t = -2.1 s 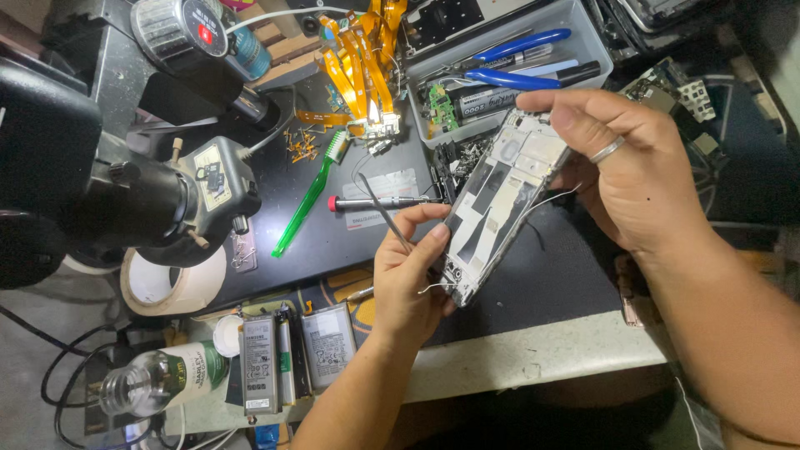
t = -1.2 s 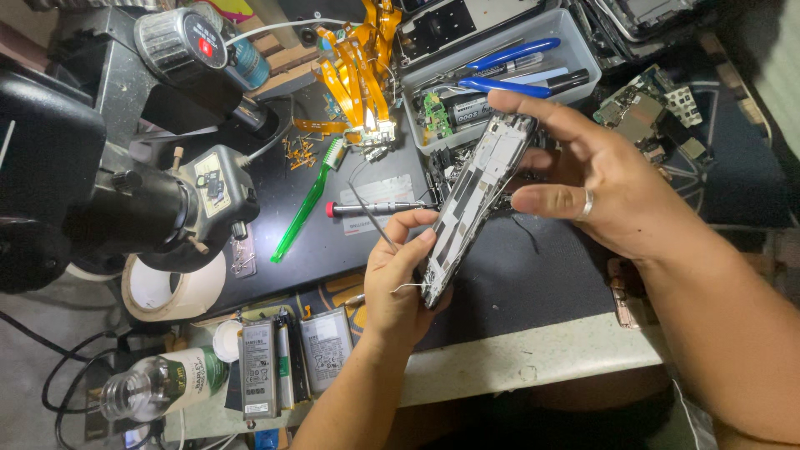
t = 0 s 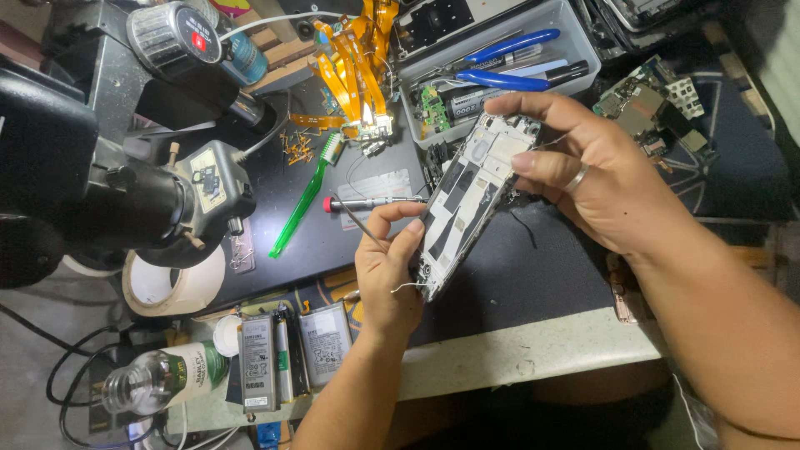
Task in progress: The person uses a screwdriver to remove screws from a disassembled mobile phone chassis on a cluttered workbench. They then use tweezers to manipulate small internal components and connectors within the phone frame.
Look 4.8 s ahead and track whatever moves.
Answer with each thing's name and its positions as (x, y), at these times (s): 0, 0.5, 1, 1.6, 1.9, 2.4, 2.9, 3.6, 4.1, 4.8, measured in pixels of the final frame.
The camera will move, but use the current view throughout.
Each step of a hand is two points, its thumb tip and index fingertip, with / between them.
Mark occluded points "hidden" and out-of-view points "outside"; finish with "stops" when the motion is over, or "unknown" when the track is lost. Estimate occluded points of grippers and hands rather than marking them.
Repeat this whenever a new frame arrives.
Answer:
silver phone frame with black patches and white wire: (476, 202) (468, 206) (467, 207) (451, 183) (454, 184) (465, 192) (469, 198) (471, 199) (468, 193) (476, 200)
thin metal tweezers: (364, 229) (366, 226) (360, 233) (373, 280) (396, 302) (378, 282) (367, 235) (377, 234) (384, 241) (393, 229)
left hand: (416, 224)/(416, 208) (417, 227)/(424, 212) (408, 227)/(416, 210) (391, 241)/(386, 217) (395, 251)/(390, 225) (402, 242)/(396, 219) (407, 228)/(415, 213) (410, 227)/(416, 214) (409, 228)/(413, 212) (424, 228)/(431, 216)
right hand: (515, 161)/(495, 108) (515, 147)/(500, 124) (515, 151)/(496, 118) (527, 153)/(501, 104) (530, 155)/(506, 106) (520, 161)/(505, 104) (520, 163)/(520, 84) (514, 170)/(509, 102) stops

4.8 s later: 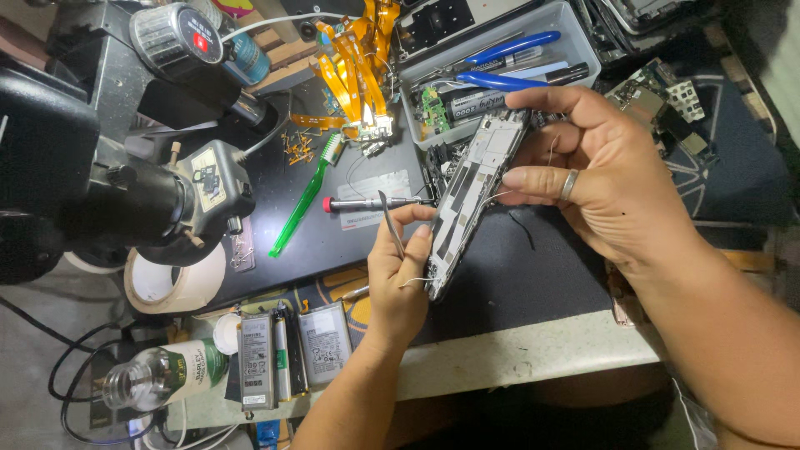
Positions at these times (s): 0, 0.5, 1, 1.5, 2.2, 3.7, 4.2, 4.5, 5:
silver phone frame with black patches and white wire: (475, 200) (473, 200) (474, 201) (478, 199) (477, 197) (495, 204) (487, 198) (484, 198) (479, 200)
thin metal tweezers: (392, 229) (390, 230) (394, 237) (395, 241) (391, 240) (442, 236) (436, 243) (433, 243) (429, 243)
left hand: (423, 228)/(431, 216) (418, 227)/(426, 215) (416, 228)/(421, 214) (415, 228)/(422, 212) (413, 227)/(419, 209) (454, 235)/(455, 223) (445, 234)/(437, 217) (442, 232)/(436, 217) (438, 233)/(431, 216)
right hand: (514, 169)/(510, 102) (517, 164)/(511, 106) (519, 166)/(512, 105) (523, 169)/(519, 104) (527, 164)/(519, 105) (529, 167)/(519, 107) (523, 182)/(520, 107) (519, 188)/(516, 107) (510, 187)/(508, 101)

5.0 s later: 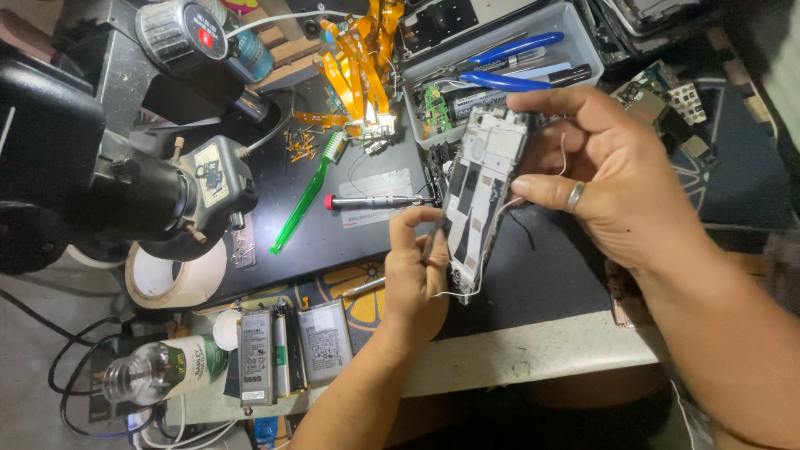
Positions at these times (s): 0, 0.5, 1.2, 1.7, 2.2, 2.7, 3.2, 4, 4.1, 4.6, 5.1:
silver phone frame with black patches and white wire: (482, 200) (463, 152) hidden hidden hidden hidden hidden hidden hidden hidden hidden
thin metal tweezers: (431, 241) (370, 278) (410, 286) (420, 288) (433, 279) (437, 278) (432, 273) (565, 220) (561, 238) (528, 252) (528, 269)
left hand: (441, 232)/(434, 215) (398, 238)/(383, 220) (411, 246)/(408, 239) (421, 238)/(410, 233) (433, 237)/(422, 237) (435, 235)/(426, 234) (435, 231)/(423, 233) (338, 380)/(311, 418) (302, 440)/outside outside outside
right hand: (513, 188)/(514, 103) (509, 199)/(502, 153) (660, 49)/(664, 24) (601, 37)/(632, 16) (561, 38)/(614, 20) (590, 18)/outside (485, 209)/(488, 81) (518, 245)/(516, 242) (503, 247)/(516, 252) (474, 252)/(485, 255) (468, 261)/(482, 268)

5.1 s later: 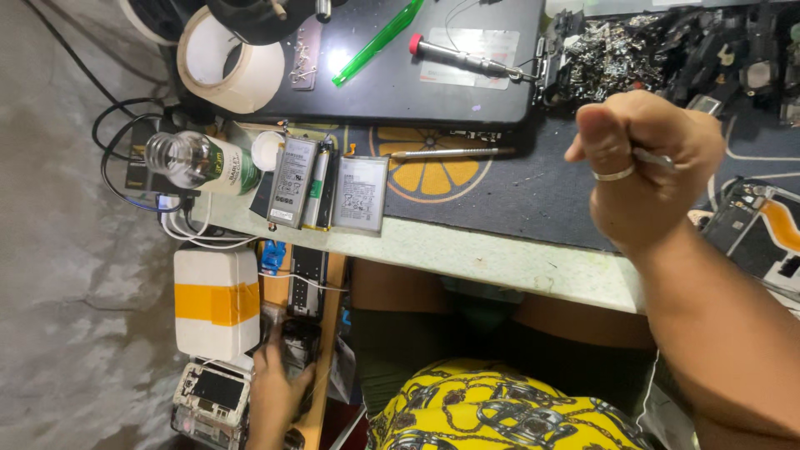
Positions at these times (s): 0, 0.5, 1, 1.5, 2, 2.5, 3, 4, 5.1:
thin metal tweezers: (652, 157) (668, 143) (725, 98) (734, 47) (722, 46) (709, 46) (697, 56) (672, 75) (495, 168)
phone frame with pale silver plate: (298, 350) (293, 357) (352, 282) (537, 208) (531, 203) (522, 190) (353, 183) (445, 165) (362, 139)
left hand: (313, 370)/(273, 327) (304, 358)/(266, 314) (347, 332)/(372, 260) (543, 234)/(617, 176) (463, 239)/(455, 147) (464, 242)/(431, 160) (379, 241)/(320, 211) (425, 232)/(383, 173) (351, 203)/(306, 193)
right hand: (592, 124)/(588, 148) (593, 112)/(587, 151) (640, 64)/(646, 80) (701, 26)/(691, 69) (716, 29)/(699, 106) (680, 15)/(672, 95) (537, 122)/(544, 126) (628, 47)/(623, 75) (517, 184)/(522, 163)

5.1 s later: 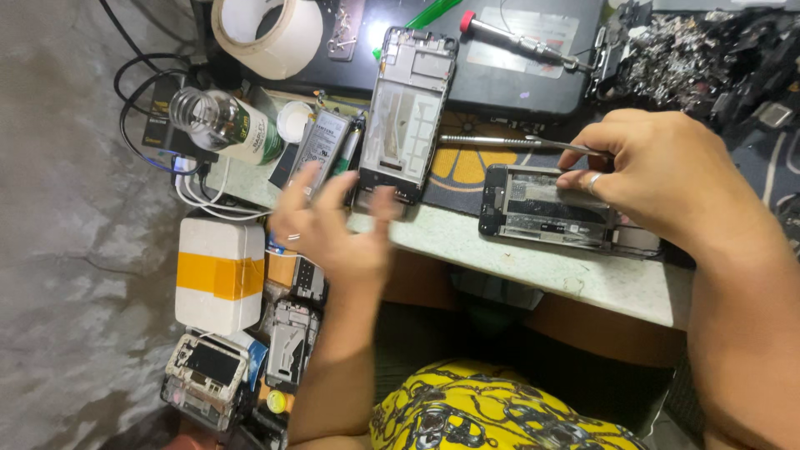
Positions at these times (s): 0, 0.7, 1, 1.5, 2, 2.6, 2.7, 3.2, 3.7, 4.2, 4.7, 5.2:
thin metal tweezers: (575, 149) (588, 138) (530, 183) (418, 162) (531, 164) (564, 154) stops
red-capped precision screwdriver: (520, 44) (520, 44) (520, 44) (520, 44) (520, 44) (557, 38) (557, 38) (619, 30) (592, 70) (577, 56) (482, 104) (461, 151)
left hand: (388, 182)/(343, 166) (386, 182)/(357, 167) (514, 197)/(503, 166) (357, 184)/(359, 177) (497, 164)/(509, 157) (547, 43)/(545, 41) (550, 33)/(551, 30) (616, 44)/(659, 19) (567, 89)/(582, 48) (550, 58)/(532, 5) (472, 107)/(423, 58) (455, 156)/(413, 131)
right hand: (563, 178)/(570, 157) (574, 168)/(578, 151) (543, 195)/(540, 180) (594, 164)/(581, 159) (586, 186)/(583, 175) (596, 113)/(608, 77) (596, 115)/(608, 79) (639, 83)/(662, 38) (660, 82)/(691, 54) (651, 93)/(672, 65) (731, 99)/(711, 93) (659, 159)/(664, 137)

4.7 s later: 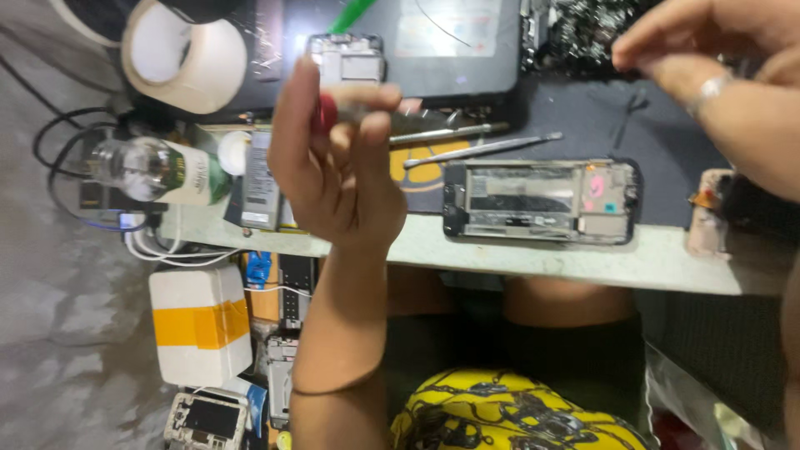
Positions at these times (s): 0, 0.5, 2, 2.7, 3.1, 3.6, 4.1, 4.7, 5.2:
red-capped precision screwdriver: (388, 117) (393, 161) (411, 154) (432, 148) (439, 149) (445, 141) (440, 144) stops
left hand: (377, 123)/(306, 85) (379, 174)/(323, 159) (420, 159)/(397, 145) (439, 162)/(413, 138) (445, 166)/(422, 137) (450, 158)/(430, 132) (459, 155)/(423, 128) (457, 155)/(415, 132) (444, 152)/(415, 132)
right hand: (646, 62)/(625, 59) (589, 135)/(589, 112) (539, 254)/(495, 192) (556, 249)/(491, 194) (554, 247)/(495, 193) (550, 253)/(499, 193) (548, 250)/(499, 192) stops

